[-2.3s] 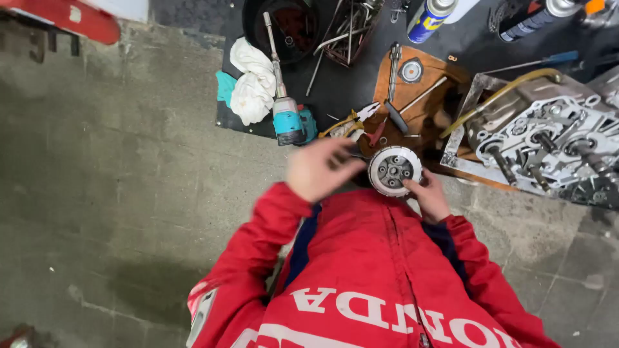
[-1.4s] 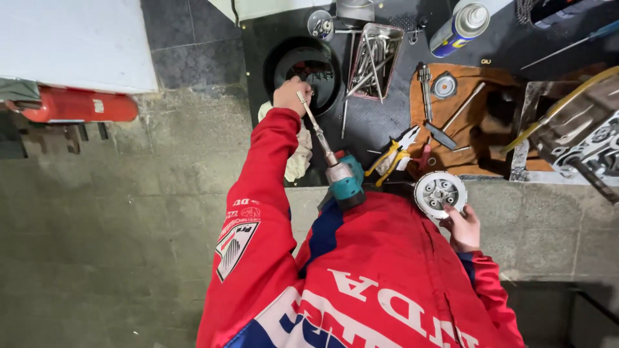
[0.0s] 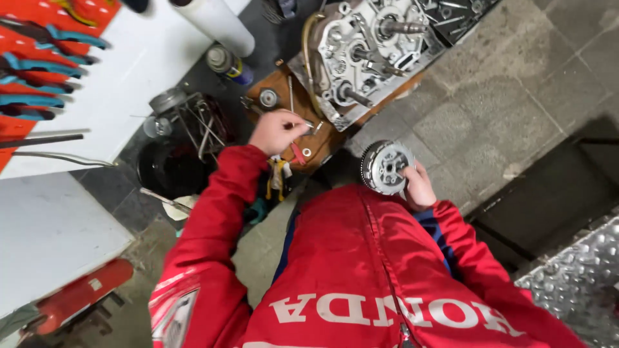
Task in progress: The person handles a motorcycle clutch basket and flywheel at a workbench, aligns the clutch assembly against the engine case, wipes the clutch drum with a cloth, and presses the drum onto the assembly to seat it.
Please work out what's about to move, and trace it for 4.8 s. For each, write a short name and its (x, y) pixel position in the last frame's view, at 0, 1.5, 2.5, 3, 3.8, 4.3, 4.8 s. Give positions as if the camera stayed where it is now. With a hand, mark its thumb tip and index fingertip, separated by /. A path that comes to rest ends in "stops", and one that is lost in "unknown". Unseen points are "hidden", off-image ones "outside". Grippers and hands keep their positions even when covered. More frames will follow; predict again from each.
silver clutch basket with ring gear: (388, 167) (343, 157) (334, 176) (356, 173) (509, 12) (482, 28) (432, 61)
dark steel clutch drum with pinion: hidden hidden hidden hidden outside outside (536, 16)
small metal bushing: (309, 130) (299, 180) hidden hidden hidden hidden hidden
left hand: (305, 129)/(303, 125) (296, 192)/(292, 187) (322, 197)/(313, 171) (342, 181)/(345, 159) (501, 22)/(487, 7) (479, 41)/(464, 33) (432, 77)/(416, 64)
right hand: (403, 171)/(396, 157) (317, 193)/(306, 156) (351, 166)/(340, 143) (411, 173)/(401, 145) outside outside (533, 34)/(534, 1)

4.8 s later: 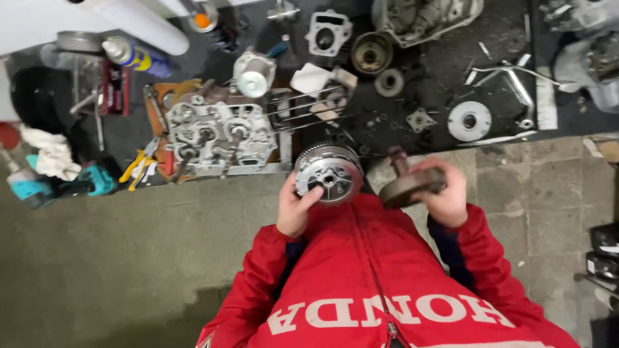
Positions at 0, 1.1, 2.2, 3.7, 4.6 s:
silver clutch basket with ring gear: (329, 175) (220, 222) (187, 189) (201, 172) (205, 165)
dark steel clutch drum with pinion: (412, 186) (237, 256) (222, 210) (210, 200) (200, 165)
left hand: (321, 190)/(317, 170) (214, 232)/(200, 206) (181, 200)/(175, 177) (194, 178)/(196, 158) (199, 175)/(196, 154)
right hand: (414, 192)/(423, 168) (263, 257)/(258, 235) (240, 219)/(245, 192) (223, 198)/(223, 169) (226, 187)/(235, 155)

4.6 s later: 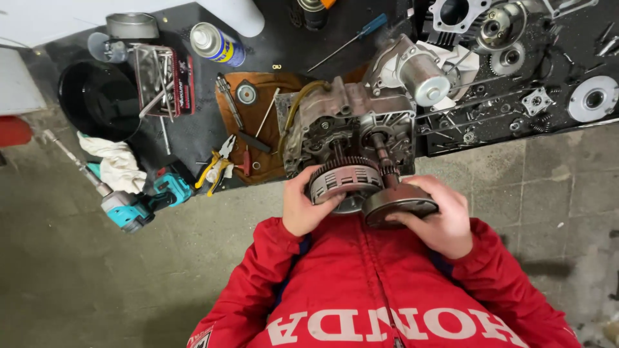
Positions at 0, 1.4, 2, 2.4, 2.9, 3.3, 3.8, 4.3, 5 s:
silver clutch basket with ring gear: (345, 184) (346, 187) (345, 171) (345, 161) (342, 151) (343, 156) (342, 164) (339, 166) (342, 172)
dark steel clutch drum with pinion: (399, 205) (398, 203) (399, 195) (400, 189) (398, 187) (397, 182) (394, 187) (394, 174) (390, 196)
left hand: (341, 196)/(331, 170) (343, 196)/(333, 170) (343, 178)/(331, 152) (342, 168)/(328, 136) (341, 157)/(330, 125) (338, 156)/(332, 127) (340, 163)/(333, 126) (329, 185)/(315, 141) (340, 170)/(326, 140)
right hand: (390, 214)/(406, 180) (392, 213)/(391, 180) (393, 199)/(396, 164) (391, 192)/(401, 153) (385, 188)/(385, 154) (400, 167)/(412, 149) (390, 180)/(406, 153) (418, 174)/(421, 157) (387, 179)/(392, 160)

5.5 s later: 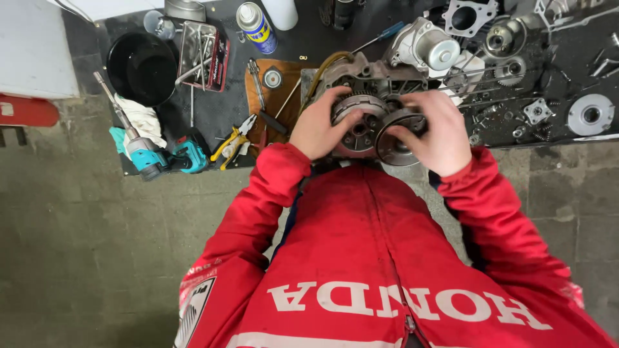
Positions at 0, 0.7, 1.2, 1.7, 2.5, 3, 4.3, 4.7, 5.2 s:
left hand: (357, 115)/(344, 88) (342, 140)/(330, 111) (342, 135)/(330, 111) (345, 134)/(329, 111) (339, 130)/(324, 106) (340, 137)/(325, 105) (342, 140)/(326, 112) (341, 142)/(326, 115) (342, 145)/(325, 114)
right hand: (393, 129)/(402, 102) (421, 131)/(427, 116) (373, 120)/(376, 92) (372, 119)/(374, 92) (399, 123)/(411, 104) (373, 160)/(379, 112) (368, 119)/(361, 87) (364, 119)/(360, 88) (360, 119)/(358, 89)

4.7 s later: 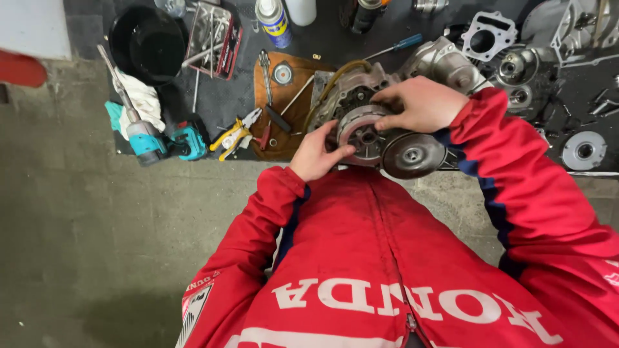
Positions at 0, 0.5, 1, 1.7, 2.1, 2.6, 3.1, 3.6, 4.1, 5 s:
left hand: (353, 151)/(340, 122) (353, 153)/(338, 121) (354, 167)/(341, 125) (353, 165)/(341, 123) (351, 164)/(345, 125) (349, 157)/(345, 124) (349, 158)/(346, 120) (348, 155)/(347, 120) (348, 160)/(345, 122) (353, 147)/(347, 120)
right hand: (379, 131)/(378, 99) (375, 130)/(375, 101) (379, 138)/(375, 107) (376, 177)/(420, 127) (404, 174)/(393, 140) (397, 184)/(418, 133) (405, 185)/(429, 137) (404, 182)/(420, 135) (413, 170)/(429, 145) (393, 154)/(406, 136)

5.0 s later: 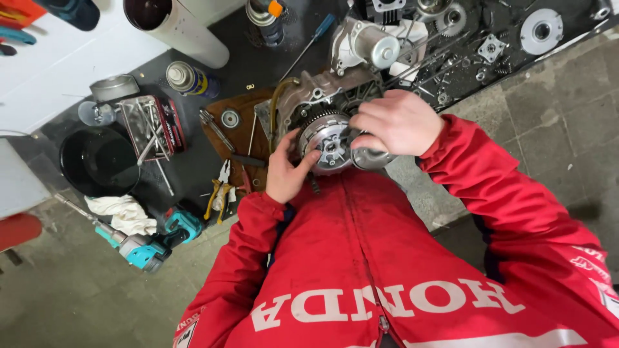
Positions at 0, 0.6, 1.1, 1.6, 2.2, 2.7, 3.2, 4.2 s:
silver clutch basket with ring gear: (326, 142) (320, 143) (320, 143) (320, 138) (327, 132) (328, 132) (329, 135) (315, 133)
dark steel clutch drum with pinion: (372, 145) (368, 139) (371, 138) (373, 133) (381, 142) stops
left hand: (316, 151)/(301, 127) (309, 154)/(299, 131) (307, 152)/(295, 129) (312, 158)/(294, 132) (321, 158)/(301, 134) (324, 159)/(307, 139) (326, 160)/(312, 136) (312, 149)/(303, 131)
right hand: (351, 145)/(355, 123) (358, 173)/(388, 104) (363, 171)/(384, 101) (370, 166)/(379, 93) (338, 121)/(330, 101) (335, 128)/(328, 104) (334, 136)/(326, 119) (328, 136)/(316, 121)

